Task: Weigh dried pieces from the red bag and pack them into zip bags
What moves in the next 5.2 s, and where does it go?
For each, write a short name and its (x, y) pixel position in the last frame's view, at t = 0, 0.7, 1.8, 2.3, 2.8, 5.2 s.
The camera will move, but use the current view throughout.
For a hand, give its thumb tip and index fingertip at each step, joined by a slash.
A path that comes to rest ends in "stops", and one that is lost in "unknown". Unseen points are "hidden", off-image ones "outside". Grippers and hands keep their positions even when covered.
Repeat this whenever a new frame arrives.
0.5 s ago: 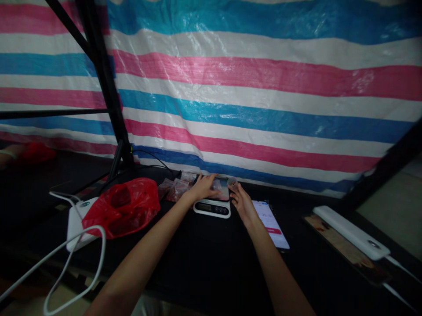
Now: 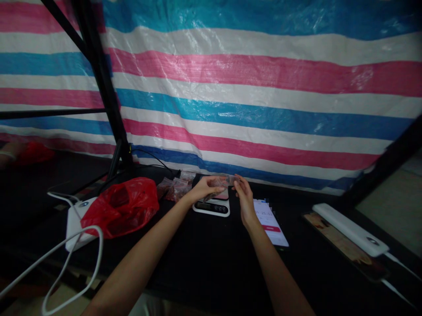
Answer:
red plastic bag: (123, 206) (123, 206) (128, 200) (145, 217) (153, 236) (163, 216)
small clear plastic cup: (232, 181) (232, 181) (238, 191) (237, 199) stops
small clear zip bag: (219, 183) (217, 185) (208, 188) stops
left hand: (225, 190)/(226, 179) (224, 189)/(228, 180) (135, 216)/(143, 208) (141, 237)/(147, 238) (120, 265)/(140, 228) (145, 219)/(147, 216)
right hand: (235, 182)/(235, 175) (232, 185)/(236, 175) (235, 194)/(241, 187) (203, 206)/(195, 194) (178, 227)/(176, 219) (171, 232)/(167, 211)

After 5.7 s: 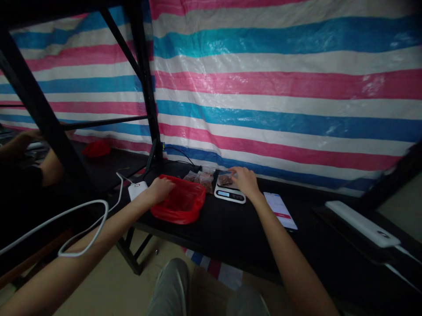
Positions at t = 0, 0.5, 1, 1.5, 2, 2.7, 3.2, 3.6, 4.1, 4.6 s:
small clear zip bag: (226, 179) (228, 180) (230, 178) (225, 170) (229, 173) (237, 180) (233, 181) (232, 181) (233, 184) (235, 185)
left hand: (169, 192)/(174, 190) (179, 178)/(178, 178) (233, 183)/(230, 171) (231, 171)/(225, 162) (232, 175)/(228, 164) (240, 182)/(242, 181) (235, 172)/(236, 175) (230, 169)/(232, 173) stops
right hand: (232, 176)/(229, 171) (240, 182)/(242, 179) (236, 178)/(238, 177) (245, 175)/(241, 172) (238, 173)/(236, 170) (245, 174)/(243, 175) (244, 175)/(241, 172) (243, 175)/(243, 171) (242, 177)/(240, 177) (243, 177)/(242, 178)

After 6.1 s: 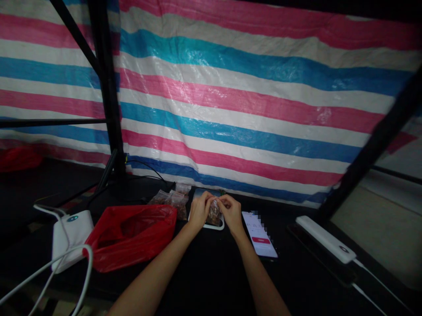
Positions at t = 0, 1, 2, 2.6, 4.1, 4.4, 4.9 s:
small clear zip bag: (214, 211) (179, 204) hidden (182, 205) (206, 209) (206, 208) (186, 201)
left hand: (214, 198)/(216, 201) (170, 186)/(173, 187) unknown
right hand: (217, 200)/(216, 203) (224, 198)/(220, 193) (227, 196)/(227, 195) (241, 179)/(236, 176) (210, 199)/(211, 200) (212, 198)/(212, 200) (220, 194)/(217, 194)

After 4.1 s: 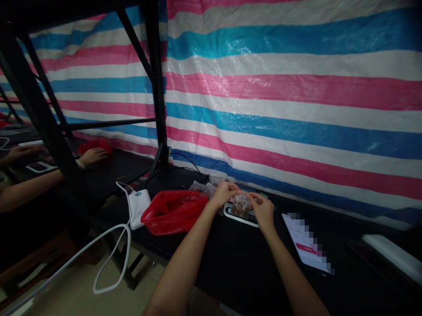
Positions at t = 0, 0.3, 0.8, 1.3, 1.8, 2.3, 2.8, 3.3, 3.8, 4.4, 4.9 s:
red plastic bag: (173, 212) (173, 212) (173, 212) (173, 212) (173, 212) (173, 212) (173, 212) (173, 212) (167, 212) (171, 209) (185, 215)
small clear zip bag: (241, 204) (242, 203) (222, 194) (220, 194) (228, 192) (227, 192) (221, 194) (224, 192) (207, 193) stops
left hand: (242, 192)/(240, 193) (241, 191)/(237, 194) (221, 178)/(222, 181) (211, 175)/(207, 172) (225, 178)/(225, 175) (220, 179)/(223, 177) (214, 185)/(215, 184) (221, 176)/(221, 177) (198, 187)/(201, 182) (158, 212)/(157, 197) (174, 219)/(186, 206)
right hand: (247, 194)/(247, 195) (249, 194)/(248, 196) (259, 191)/(254, 190) (260, 193)/(259, 194) (272, 197)/(273, 192) (273, 202)/(271, 193) (270, 201)/(266, 195) (261, 197)/(254, 193) (241, 199)/(235, 198) (189, 213)/(193, 217) (196, 216)/(194, 208)

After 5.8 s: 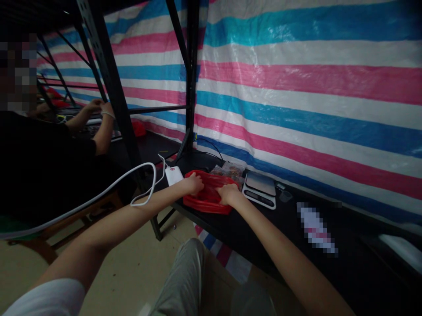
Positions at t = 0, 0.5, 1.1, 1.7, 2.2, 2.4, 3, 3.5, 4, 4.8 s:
small clear zip bag: (232, 173) (232, 173) (232, 173) (232, 173) (232, 173) (232, 173) (228, 166) (244, 197) (261, 225) (229, 206)
left hand: (198, 194)/(199, 191) (194, 192)/(197, 189) (201, 187)/(202, 188) (196, 189)/(205, 186) (204, 194)/(209, 190) (201, 195)/(207, 189) (207, 181)/(213, 178) (229, 196)/(235, 187) (246, 231)/(242, 229) (237, 208)/(237, 208)
right hand: (220, 202)/(217, 191) (224, 198)/(217, 189) (216, 194)/(215, 185) (222, 199)/(219, 187) (226, 196)/(217, 189) (239, 190)/(228, 185) (230, 168)/(229, 165) (242, 190)/(235, 197) (271, 204)/(259, 199) (230, 196)/(230, 196)

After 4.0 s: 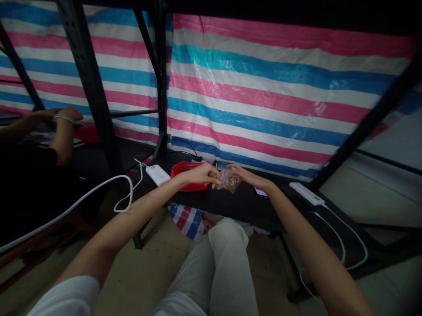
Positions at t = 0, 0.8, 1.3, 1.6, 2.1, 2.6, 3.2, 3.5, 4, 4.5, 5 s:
small clear zip bag: (229, 180) (209, 177) (204, 168) (202, 161) (202, 163) (197, 160) (194, 165) (195, 166) (197, 162) stops
left hand: (221, 184)/(219, 186) (215, 177)/(214, 178) (202, 165)/(199, 169) (202, 157)/(197, 162) (200, 160)/(196, 161) (188, 152)/(192, 166) (192, 159)/(190, 161) (192, 159)/(192, 162) (193, 162)/(192, 161) (192, 163)/(190, 162) (193, 165)/(192, 167)
right hand: (232, 169)/(226, 170) (209, 172)/(209, 173) (201, 164)/(201, 167) (200, 157)/(200, 161) (199, 165)/(198, 167) (200, 159)/(195, 155) (198, 163)/(196, 157) (199, 162)/(196, 161) (201, 157)/(199, 157) (203, 155)/(203, 158) (206, 154)/(204, 154)

